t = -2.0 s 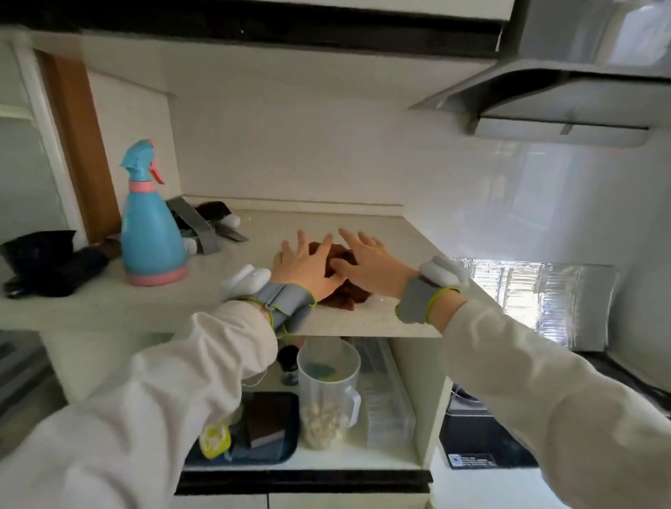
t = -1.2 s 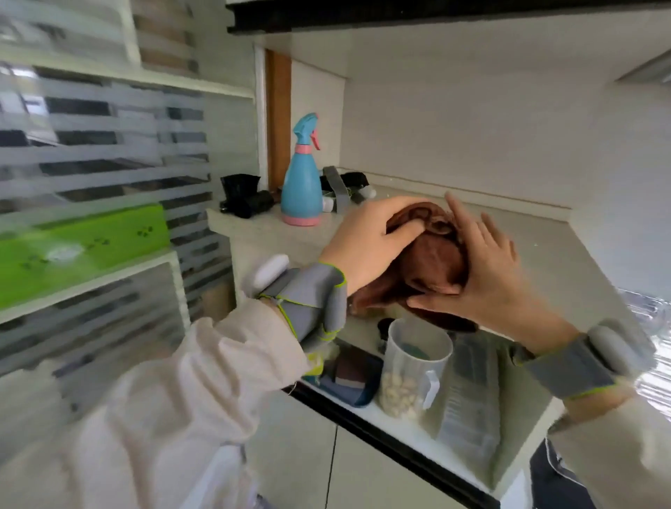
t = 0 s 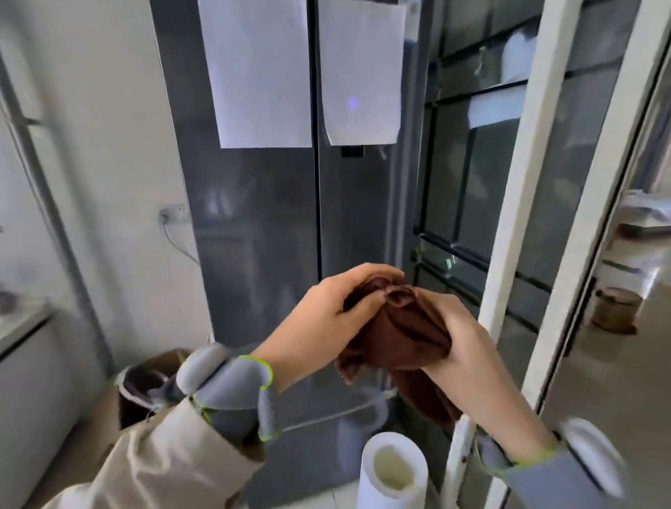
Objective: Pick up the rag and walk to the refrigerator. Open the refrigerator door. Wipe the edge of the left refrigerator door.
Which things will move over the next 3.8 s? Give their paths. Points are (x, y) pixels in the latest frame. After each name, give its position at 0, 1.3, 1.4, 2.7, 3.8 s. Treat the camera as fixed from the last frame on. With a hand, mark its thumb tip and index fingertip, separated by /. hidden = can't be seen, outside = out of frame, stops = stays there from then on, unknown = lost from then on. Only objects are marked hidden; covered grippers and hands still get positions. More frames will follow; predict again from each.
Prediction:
brown rag: (401, 338) hidden hidden hidden (366, 40)
dark gray refrigerator door: (252, 178) (261, 249) (262, 246) hidden (265, 92)
left hand: (389, 293)/(412, 277) (313, 324)/(312, 323) (314, 319)/(315, 322) unknown

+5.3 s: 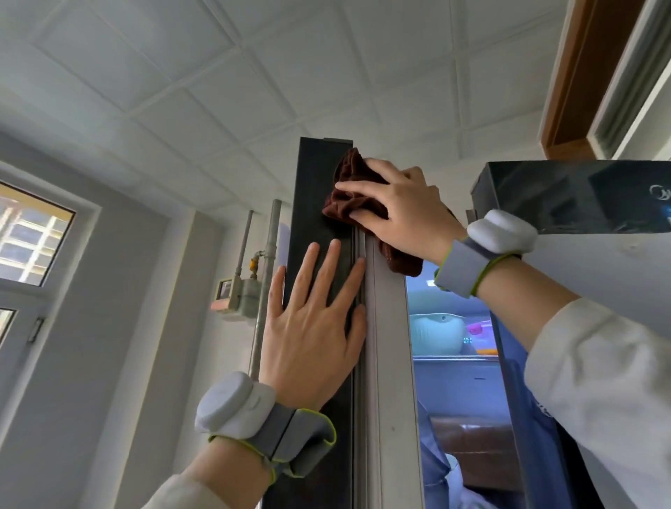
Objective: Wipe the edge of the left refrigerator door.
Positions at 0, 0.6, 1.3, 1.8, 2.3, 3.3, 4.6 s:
brown rag: (365, 205) (385, 274) (405, 281) (391, 229) (390, 237) (381, 233) (398, 340)
dark gray refrigerator door: (330, 346) (328, 334) (331, 337) (325, 338) (322, 349) (317, 342) (322, 367)
left hand: (356, 303)/(356, 263) (350, 335)/(351, 302) (353, 333)/(352, 300) (349, 333)/(346, 297) (351, 341)/(343, 307) (340, 340)/(344, 311) (355, 378)/(340, 335)
right hand: (346, 207)/(334, 180) (390, 281)/(350, 243) (409, 278)/(374, 261) (397, 226)/(373, 220) (401, 240)/(361, 225) (388, 242)/(358, 222) (408, 349)/(371, 321)

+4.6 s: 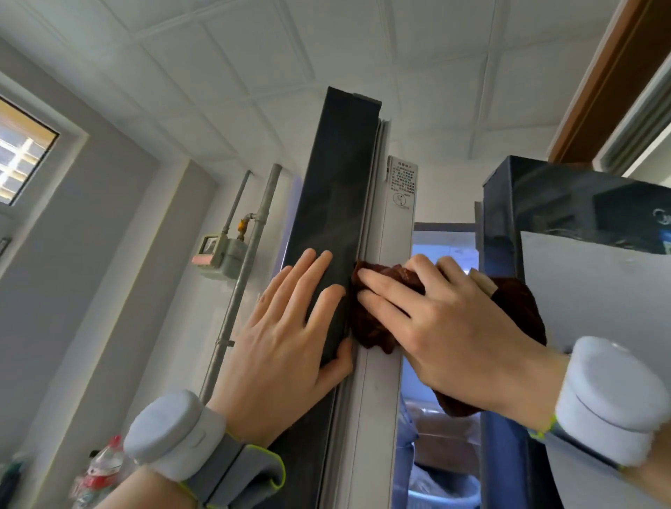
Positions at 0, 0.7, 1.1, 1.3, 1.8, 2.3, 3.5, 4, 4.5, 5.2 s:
brown rag: (396, 306) (400, 302) (405, 211) (391, 225) (382, 308) (390, 288) (392, 226) (381, 260) (378, 347) (370, 328)
dark gray refrigerator door: (317, 320) (316, 330) (319, 315) (311, 314) (309, 314) (316, 325) (311, 316) (305, 325) (299, 341) (302, 344)
left hand: (348, 335)/(338, 293) (350, 341)/(341, 295) (346, 355)/(336, 297) (336, 351)/(328, 294) (337, 354)/(328, 294) (345, 359)/(333, 298) (332, 357)/(340, 334) (328, 356)/(335, 330) (326, 394)/(322, 357) (328, 394)/(324, 360)
right hand: (406, 316)/(372, 284) (408, 307)/(379, 283) (411, 215)/(382, 196) (396, 230)/(371, 209) (392, 314)/(356, 289) (398, 298)/(371, 264) (399, 227)/(376, 210) (383, 266)/(368, 249) (388, 336)/(353, 321) (365, 335)/(344, 305)

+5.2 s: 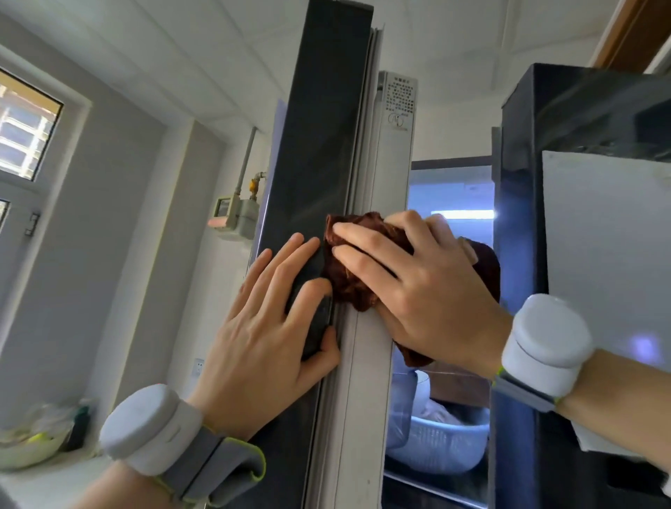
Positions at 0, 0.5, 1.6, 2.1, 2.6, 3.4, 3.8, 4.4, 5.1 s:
brown rag: (372, 260) (387, 203) (386, 235) (377, 397) (378, 293) (398, 280) (382, 422) (381, 357) (380, 461)
dark gray refrigerator door: (302, 278) (303, 273) (307, 297) (306, 333) (298, 360) (308, 340) (303, 370) (293, 383) (292, 383)
left hand: (331, 325)/(325, 293) (328, 365)/(315, 348) (348, 374)/(323, 347) (331, 427)/(321, 363) (325, 451)/(319, 381) (327, 491)/(317, 406) (333, 487)/(319, 402) (326, 489)/(309, 400) outside/(301, 415)
right hand: (367, 267)/(344, 238) (395, 198)/(362, 178) (386, 243)/(364, 207) (365, 415)/(336, 377) (381, 304)/(357, 261) (408, 299)/(384, 257) (379, 445)/(356, 399) (381, 368)/(350, 329) (375, 470)/(338, 430)

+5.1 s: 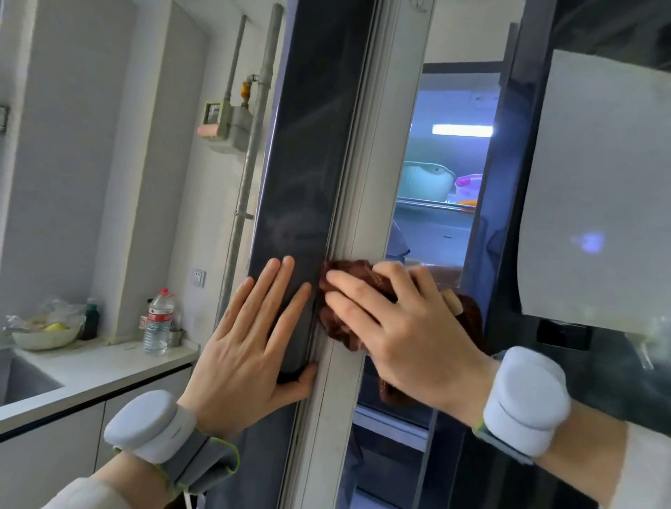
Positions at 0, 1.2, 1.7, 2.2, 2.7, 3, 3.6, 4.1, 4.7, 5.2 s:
brown rag: (365, 304) (364, 254) (346, 405) (349, 333) (347, 379) (348, 337) (338, 432) (334, 447) (333, 370) outside
dark gray refrigerator door: (296, 252) (287, 260) (291, 266) (287, 277) (282, 287) (286, 295) (281, 308) (278, 318) (274, 326) (276, 333)
left hand: (315, 350)/(303, 276) (302, 349)/(299, 276) (286, 353)/(300, 276) (286, 349)/(300, 277) (281, 351)/(294, 283) (283, 350)/(298, 284) (277, 377)/(287, 314) stops
right hand: (361, 308)/(333, 285) (366, 256)/(340, 228) (327, 414)/(308, 393) (344, 343)/(324, 313) (344, 376)/(315, 359) (348, 346)/(327, 314) (329, 428)/(308, 405) (320, 450)/(304, 424) (325, 376)/(304, 349) outside

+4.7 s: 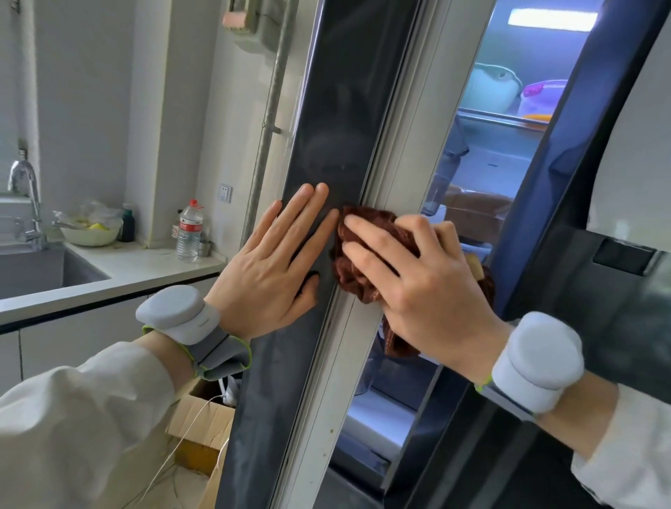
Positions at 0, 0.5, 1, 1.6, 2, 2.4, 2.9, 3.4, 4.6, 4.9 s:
brown rag: (380, 258) (358, 398) (370, 363) (383, 334) (360, 399) (371, 358) (371, 363) (362, 404) (358, 360) (353, 397)
dark gray refrigerator door: (322, 210) (323, 216) (324, 218) (326, 219) (318, 229) (322, 221) (324, 221) (328, 228) (316, 228) (322, 225)
left hand: (316, 262)/(330, 199) (322, 261)/(336, 199) (322, 264)/(337, 203) (350, 290)/(337, 202) (344, 287)/(332, 198) (347, 296)/(333, 198) (347, 295)/(337, 200) (348, 289)/(342, 203) (328, 269)/(330, 200) (331, 269)/(334, 201)
right hand: (371, 261)/(350, 236) (345, 406)/(326, 385) (353, 366)/(338, 346) (372, 328)/(353, 313) (344, 403)/(324, 386) (352, 358)/(340, 344) (353, 365)/(337, 346) (348, 420)/(329, 390) (348, 351)/(331, 340) (341, 411)/(323, 380)

